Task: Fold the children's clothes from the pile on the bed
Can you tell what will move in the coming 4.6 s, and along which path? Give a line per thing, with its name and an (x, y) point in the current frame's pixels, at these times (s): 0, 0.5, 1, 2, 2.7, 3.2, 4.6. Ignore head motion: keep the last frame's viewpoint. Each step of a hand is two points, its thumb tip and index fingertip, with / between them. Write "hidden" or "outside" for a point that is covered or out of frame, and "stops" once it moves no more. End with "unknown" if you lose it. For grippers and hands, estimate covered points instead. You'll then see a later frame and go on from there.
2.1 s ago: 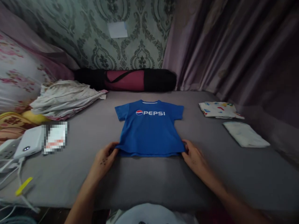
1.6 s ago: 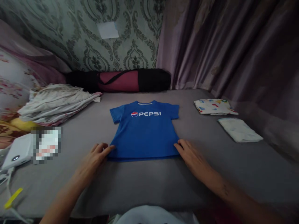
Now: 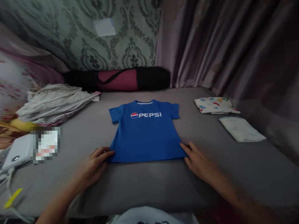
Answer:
left hand: (107, 162)/(116, 154) (119, 126)/(118, 131) (111, 117)/(110, 122) (125, 110)/(126, 107) (137, 121)/(136, 114) (137, 141)/(138, 129) (140, 107)/(140, 102)

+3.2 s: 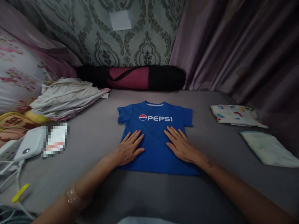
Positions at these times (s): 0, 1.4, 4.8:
left hand: (144, 148)/(146, 134) (149, 108)/(149, 103) (171, 104)/(169, 105)
right hand: (168, 141)/(164, 130) (162, 108)/(164, 104) (179, 174)/(170, 171)

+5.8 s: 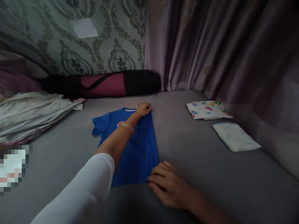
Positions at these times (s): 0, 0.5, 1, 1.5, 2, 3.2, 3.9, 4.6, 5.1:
blue Pepsi children's T-shirt: (132, 142) (127, 143) (124, 143) (127, 142) (126, 141) (127, 142) (124, 142) (122, 143) (122, 147)
left hand: (152, 108)/(151, 107) (137, 157)/(145, 147) (140, 168)/(145, 161) (140, 165)/(145, 162) (139, 165)/(144, 161) (138, 166)/(143, 162) (132, 167)/(138, 164) (90, 166)/(88, 172) (88, 170)/(90, 163)
right hand: (152, 183)/(146, 184) (148, 157)/(146, 141) (146, 144)/(143, 142) (138, 122)/(142, 115) (141, 112)/(144, 108) (133, 116)/(135, 110) (142, 137)/(144, 126) (139, 171)/(136, 155) (101, 129)/(102, 133)

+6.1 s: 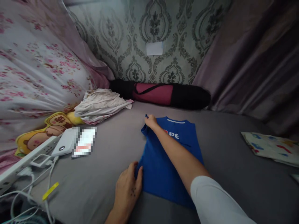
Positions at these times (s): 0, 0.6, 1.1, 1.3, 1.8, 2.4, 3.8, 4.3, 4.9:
blue Pepsi children's T-shirt: (170, 155) (180, 156) (182, 158) (181, 158) (181, 157) (180, 159) (179, 155) stops
left hand: (139, 168)/(137, 164) (160, 181)/(162, 176) (162, 183)/(167, 180) (163, 183)/(166, 180) (165, 188)/(172, 180) (166, 189)/(172, 186) (155, 182)/(163, 176) (152, 178)/(158, 174) (149, 176)/(155, 171)
right hand: (143, 118)/(145, 118) (171, 119)/(169, 120) unknown

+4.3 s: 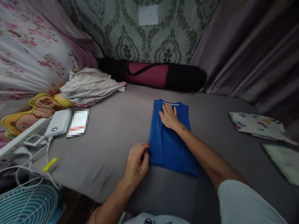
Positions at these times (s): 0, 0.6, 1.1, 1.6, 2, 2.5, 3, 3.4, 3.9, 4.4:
blue Pepsi children's T-shirt: (171, 132) (171, 133) (171, 135) (171, 133) (173, 134) (172, 133) (173, 133) (172, 133) (172, 132) (172, 122)
left hand: (145, 150)/(150, 147) (142, 149)/(147, 146) (143, 150)/(147, 145) (155, 165)/(160, 156) (149, 167)/(156, 162) (142, 148)/(153, 146) (148, 148)/(156, 148) (147, 147)/(157, 146) (149, 146)/(157, 147) (157, 126)/(155, 126)
right hand: (159, 113)/(162, 106) (148, 139)/(150, 127) (158, 154)/(157, 138) (177, 161)/(178, 145) (196, 178)/(187, 166) (208, 163)/(192, 154) (200, 161)/(187, 155) (201, 160)/(188, 153) (197, 156)/(187, 152) (192, 137)/(189, 132)

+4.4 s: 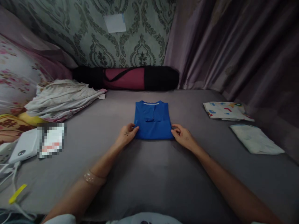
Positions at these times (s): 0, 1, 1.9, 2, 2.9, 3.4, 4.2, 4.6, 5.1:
left hand: (139, 127)/(138, 128) (137, 129)/(138, 125) (134, 127)/(137, 121) (132, 126)/(136, 121) (128, 127)/(131, 121) (145, 143)/(145, 130) (143, 139)/(146, 135) (135, 136)/(143, 129) (133, 134)/(142, 126)
right hand: (172, 131)/(170, 127) (168, 131)/(165, 124) (146, 139)/(143, 128) (145, 139)/(142, 129) (132, 137)/(131, 127) (162, 135)/(159, 126) (162, 141)/(158, 133) (164, 137)/(158, 132) (176, 134)/(164, 124)

